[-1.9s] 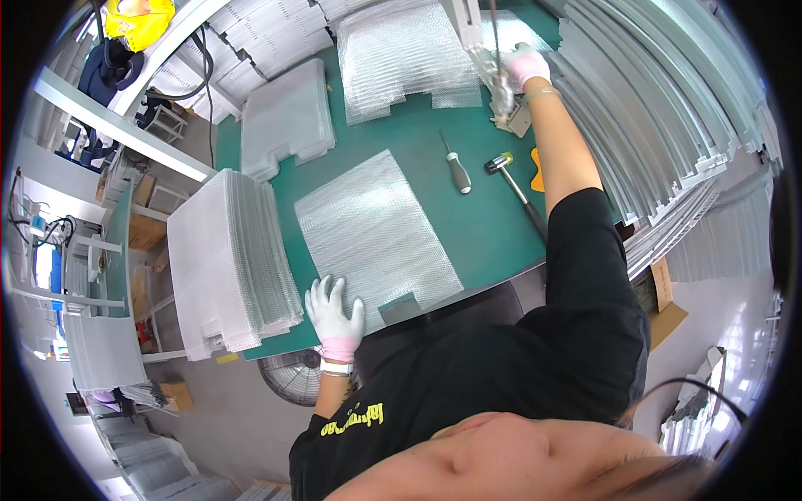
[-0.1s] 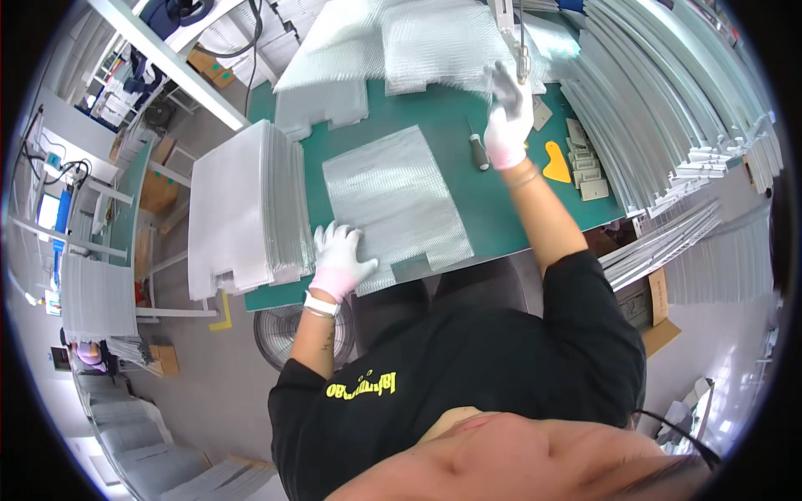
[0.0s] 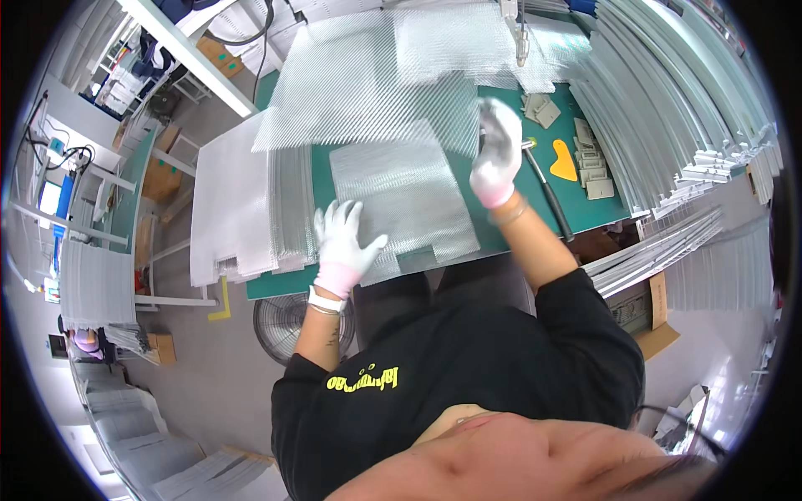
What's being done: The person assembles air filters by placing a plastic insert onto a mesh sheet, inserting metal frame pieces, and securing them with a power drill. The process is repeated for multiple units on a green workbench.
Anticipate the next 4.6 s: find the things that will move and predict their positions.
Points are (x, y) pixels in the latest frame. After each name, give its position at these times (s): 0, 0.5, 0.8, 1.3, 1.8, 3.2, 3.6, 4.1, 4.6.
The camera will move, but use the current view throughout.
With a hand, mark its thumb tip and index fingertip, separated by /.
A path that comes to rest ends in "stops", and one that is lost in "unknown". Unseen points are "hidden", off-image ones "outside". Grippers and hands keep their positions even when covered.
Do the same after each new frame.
silver mesh sheet: (370, 88) (387, 168) (395, 190) (400, 197) (405, 200) (402, 218) stops
gray-green plastic insert: hidden hidden hidden hidden (537, 105) (434, 301) (438, 301) (437, 300) (439, 287)
left hand: (388, 246)/(364, 210) (355, 251)/(336, 226) (382, 254)/(348, 222) (388, 250)/(358, 223) (387, 255)/(378, 223) (411, 301)/(424, 299) (435, 314)/(432, 301) (405, 295)/(429, 300) (400, 283)/(413, 282)
right hand: (471, 154)/(493, 110) (467, 227)/(487, 172) (456, 232)/(469, 185) (457, 233)/(465, 198) (532, 120)/(545, 101) (445, 294)/(435, 297) (447, 294)/(440, 299) (446, 293)/(438, 299) (448, 280)/(440, 285)

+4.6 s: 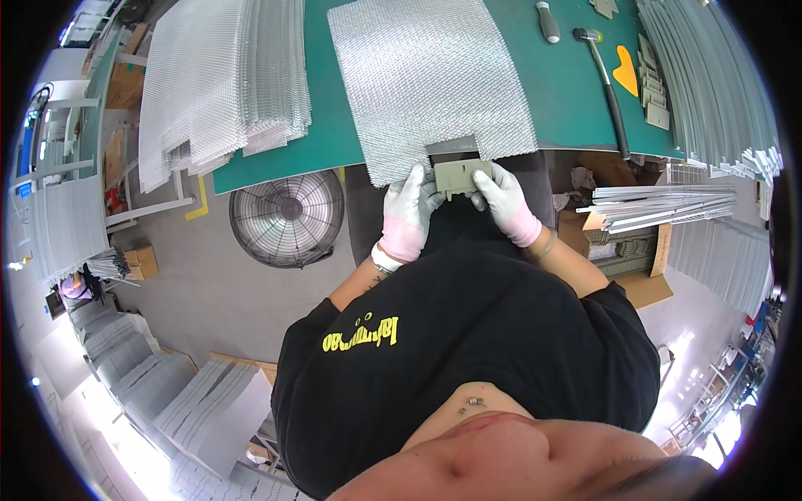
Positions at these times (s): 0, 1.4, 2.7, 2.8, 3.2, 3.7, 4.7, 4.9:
silver mesh sheet: (430, 81) (430, 81) (436, 96) (442, 101) (444, 107) (447, 108) (437, 55) (437, 55)
gray-green plastic insert: (462, 177) (450, 176) (502, 170) (507, 178) (505, 187) (494, 189) (462, 114) (462, 114)
bendable aluminum frame strip: hidden hidden hidden hidden hidden hidden (592, 201) (503, 221)
left hand: (414, 166)/(429, 167) (430, 172)/(449, 171) (490, 142)/(499, 102) (492, 151)/(502, 110) (488, 163)/(500, 122) (478, 165)/(500, 129) (492, 197)/(510, 178) (312, 187)/(341, 176)
right hand: (474, 170)/(462, 175) (483, 159)/(476, 167) (498, 151)/(485, 152) (501, 157)/(489, 157) (495, 161)/(485, 164) (498, 156)/(488, 156) (480, 250)/(480, 239) (618, 203)/(591, 183)

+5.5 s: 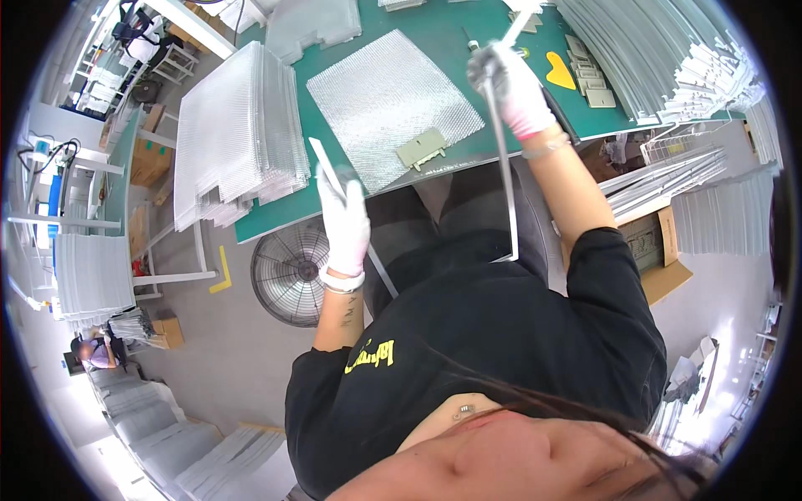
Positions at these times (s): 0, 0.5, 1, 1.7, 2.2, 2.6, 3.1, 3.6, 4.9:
silver mesh sheet: (393, 108) (396, 102) (407, 122) (394, 85) (411, 82) (397, 97) (360, 86) outside outside
gray-green plastic insert: (422, 148) (418, 146) (403, 179) (398, 122) (423, 132) (408, 136) (387, 181) (368, 25) (384, 66)
bendable aluminum frame strip: (508, 188) (496, 187) (501, 197) (496, 180) (515, 189) (506, 193) (519, 210) (501, 93) (496, 96)
left hand: (342, 180)/(338, 170) (336, 96)/(329, 98) (451, 181)/(465, 180) (450, 103)/(454, 97) (439, 162)/(442, 145) (343, 153)/(349, 136) (294, 214)/(273, 192) (253, 80)/(252, 81) (257, 77)/(255, 68)
right hand: (497, 48)/(483, 54) (447, 89)/(453, 78) (478, 153)/(477, 129) (487, 173)/(485, 144) (466, 103)/(466, 107) (460, 110)/(458, 110) (477, 134)/(460, 107) outside/(502, 4) (490, 3)/(498, 0)

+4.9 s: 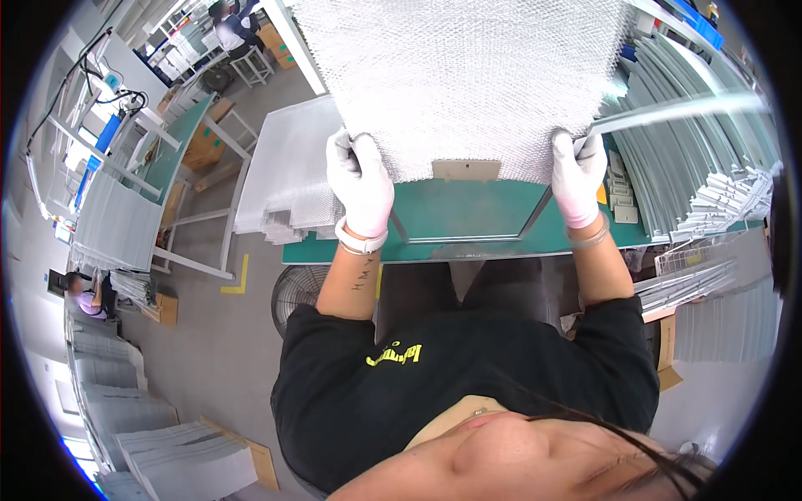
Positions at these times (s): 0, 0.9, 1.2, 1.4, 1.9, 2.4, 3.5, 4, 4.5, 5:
silver mesh sheet: (464, 81) (471, 94) (470, 99) (466, 111) (458, 136) (459, 123) (467, 192) (455, 184) (490, 307) (490, 310)
gray-green plastic insert: (466, 169) (468, 185) (469, 189) (468, 185) (468, 202) (465, 192) hidden hidden (469, 229) (464, 234)
bendable aluminum frame strip: (539, 210) (540, 221) (540, 217) (538, 214) (537, 211) (537, 204) (562, 185) (538, 183) (553, 249) (555, 256)
left hand: (362, 137)/(362, 129) (361, 162)/(352, 145) (368, 153)/(361, 134) (378, 161)/(364, 143) (379, 194)/(373, 176) (348, 156)/(340, 141) (408, 233)/(399, 219) (339, 184)/(338, 172) (444, 286)/(457, 252) (417, 258)/(415, 256)
right hand: (554, 130)/(560, 128) (562, 158)/(577, 134) (561, 148)/(570, 149) (558, 147)/(568, 163) (555, 180)/(562, 149) (561, 141)/(567, 133) (523, 211)/(522, 194) (588, 141)/(570, 135) (600, 311)/(596, 306) (585, 321)/(593, 306)

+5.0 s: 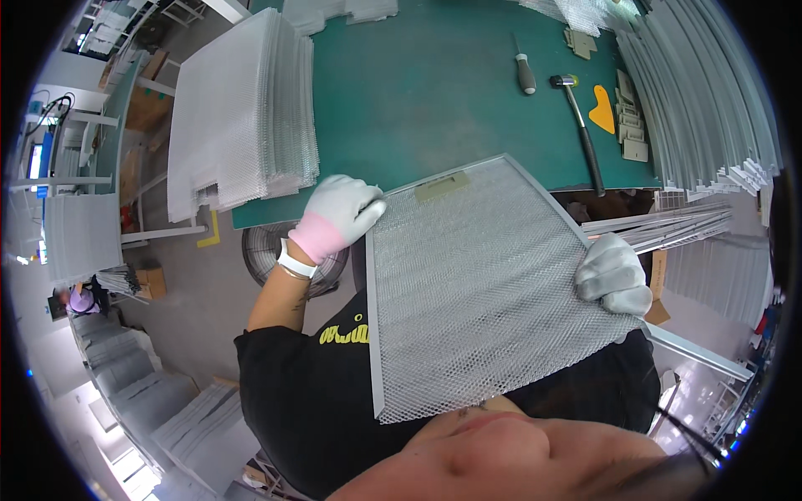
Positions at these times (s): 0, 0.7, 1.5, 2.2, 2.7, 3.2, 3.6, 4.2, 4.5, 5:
silver mesh sheet: (479, 291) (475, 284) (460, 219) (470, 293) (450, 214) (435, 179) (457, 147) (453, 123) (437, 110) (420, 96)
gray-green plastic insert: (441, 187) (442, 186) (440, 187) (439, 188) hidden hidden hidden hidden (486, 162) (434, 168)
bendable aluminum frame strip: (563, 218) (570, 209) (561, 176) (563, 222) (560, 178) (672, 169) (587, 146) (575, 126) (569, 111) (561, 82)
yellow plastic scraper: (601, 111) (601, 111) (601, 111) (601, 111) (601, 111) (601, 111) (601, 111) (605, 117) (586, 143) (474, 161)
left hand: (383, 207)/(382, 200) (372, 215)/(381, 198) (336, 281)/(336, 251) (379, 212)/(388, 197) (365, 230)/(350, 190) (298, 243)/(301, 196) (280, 200)/(278, 159) (241, 149)/(254, 120) (244, 130)/(240, 110) (257, 101)/(245, 84)
right hand: (593, 316)/(606, 299) (611, 307)/(616, 290) (648, 224)/(618, 179) (591, 315)/(605, 310) (644, 219)/(617, 181) (630, 158)/(601, 132) (522, 165)/(531, 127) (592, 93)/(595, 86) (591, 140)/(586, 125) (499, 167)/(494, 160)

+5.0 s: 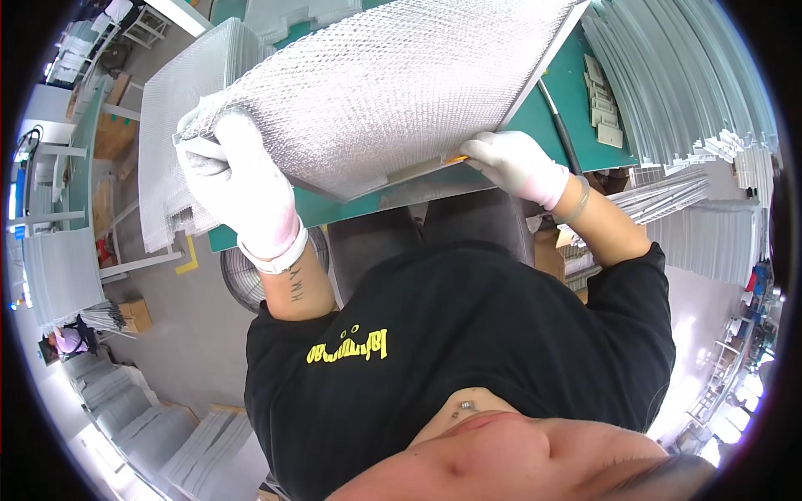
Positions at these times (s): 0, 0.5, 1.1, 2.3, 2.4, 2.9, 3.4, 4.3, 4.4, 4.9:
silver mesh sheet: (395, 98) (390, 109) (400, 125) (423, 133) (430, 127) (421, 140) (420, 189) (388, 161) (387, 166) (454, 75)
gray-green plastic insert: (415, 170) (410, 176) (415, 186) (442, 189) (440, 186) (448, 195) (445, 222) (415, 222) (415, 224) hidden
bendable aluminum frame strip: (539, 73) (535, 78) (550, 100) (542, 146) (543, 140) (554, 136) (545, 191) (536, 178) (536, 183) (574, 134)
yellow plastic scraper: (456, 159) (467, 160) (446, 174) (585, 142) stops
left hand: (224, 117)/(211, 100) (234, 140)/(217, 119) (230, 170)/(226, 144) (236, 166)/(240, 142) (246, 159)/(249, 139) (250, 158)/(244, 143) (293, 158)/(235, 138) (246, 134)/(191, 128) (255, 136)/(191, 132) outside
right hand: (476, 161)/(469, 155) (485, 158)/(480, 148) (461, 175)/(455, 171) (529, 72)/(546, 87) (539, 65)/(542, 67) (567, 85)/(565, 35) (524, 135)/(453, 107) (459, 93)/(360, 72) (458, 92)/(363, 72) (564, 142)/(577, 116)

